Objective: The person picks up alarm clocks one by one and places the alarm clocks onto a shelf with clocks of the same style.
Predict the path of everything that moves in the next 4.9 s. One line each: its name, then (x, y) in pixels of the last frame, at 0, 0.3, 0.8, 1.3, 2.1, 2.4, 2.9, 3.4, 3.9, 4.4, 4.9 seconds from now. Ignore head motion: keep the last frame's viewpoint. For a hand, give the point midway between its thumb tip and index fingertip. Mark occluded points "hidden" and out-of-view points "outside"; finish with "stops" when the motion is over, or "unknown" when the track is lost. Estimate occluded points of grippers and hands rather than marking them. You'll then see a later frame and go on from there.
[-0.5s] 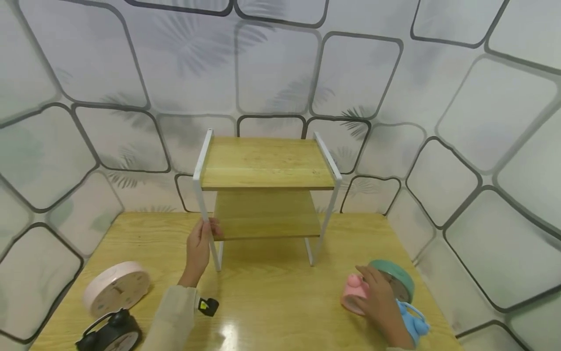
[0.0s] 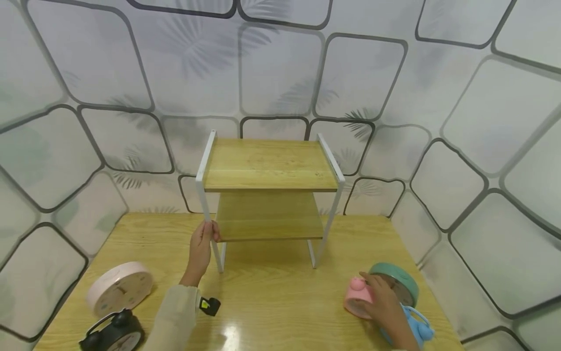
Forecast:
pink twin-bell alarm clock: (359, 296) (358, 295) (349, 291) (349, 291) (347, 290) (347, 290) (347, 282) (361, 250) (366, 198) (325, 153) (272, 137)
right hand: (356, 286) (357, 285) (347, 281) (353, 280) (354, 287) (352, 289) (353, 280) (368, 249) (376, 194) (335, 147) (281, 129)

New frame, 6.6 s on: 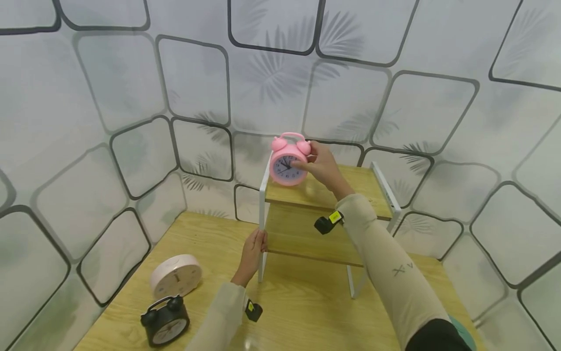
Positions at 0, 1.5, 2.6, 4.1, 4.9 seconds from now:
right hand: (295, 157) (294, 152) (296, 150) (346, 164) (396, 215)

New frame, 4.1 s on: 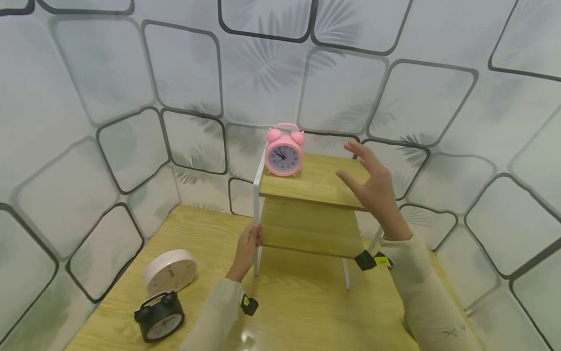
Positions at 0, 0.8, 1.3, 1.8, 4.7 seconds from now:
blue twin-bell alarm clock: hidden hidden outside outside (424, 349)
right hand: (342, 157) (392, 209) (417, 242) (431, 274) (426, 349)

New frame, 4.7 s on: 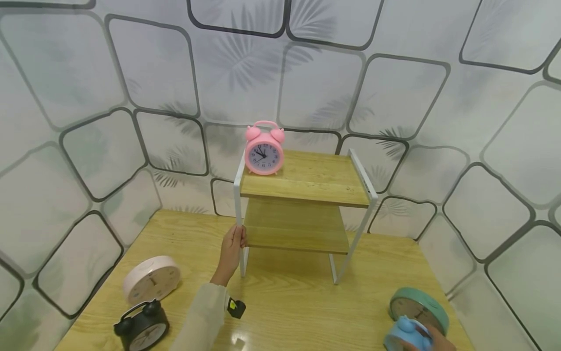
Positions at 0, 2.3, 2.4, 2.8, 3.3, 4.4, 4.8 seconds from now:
blue twin-bell alarm clock: (407, 337) hidden hidden (394, 326) stops

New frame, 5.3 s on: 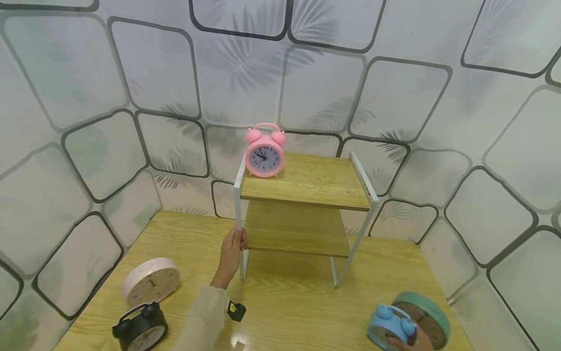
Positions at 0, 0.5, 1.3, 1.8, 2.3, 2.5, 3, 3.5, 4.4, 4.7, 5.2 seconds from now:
blue twin-bell alarm clock: (391, 329) (388, 326) (386, 323) (386, 323) (385, 323) (385, 322) (385, 322) (386, 320) (402, 282) (410, 261) (420, 216)
right hand: (392, 325) (391, 323) (386, 311) (386, 315) (387, 325) (389, 330) (390, 329) (390, 324) (407, 282) (417, 260) (426, 214)

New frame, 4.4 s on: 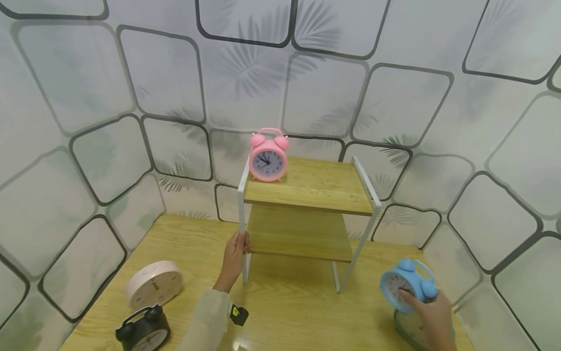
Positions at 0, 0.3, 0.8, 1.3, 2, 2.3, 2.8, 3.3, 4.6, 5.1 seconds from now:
blue twin-bell alarm clock: (406, 287) (414, 266) (423, 220) (416, 175) (373, 150) (361, 152) (354, 160) (352, 166) stops
right hand: (411, 287) (420, 265) (429, 219) (423, 172) (377, 145) (367, 147) (356, 155) (351, 162) stops

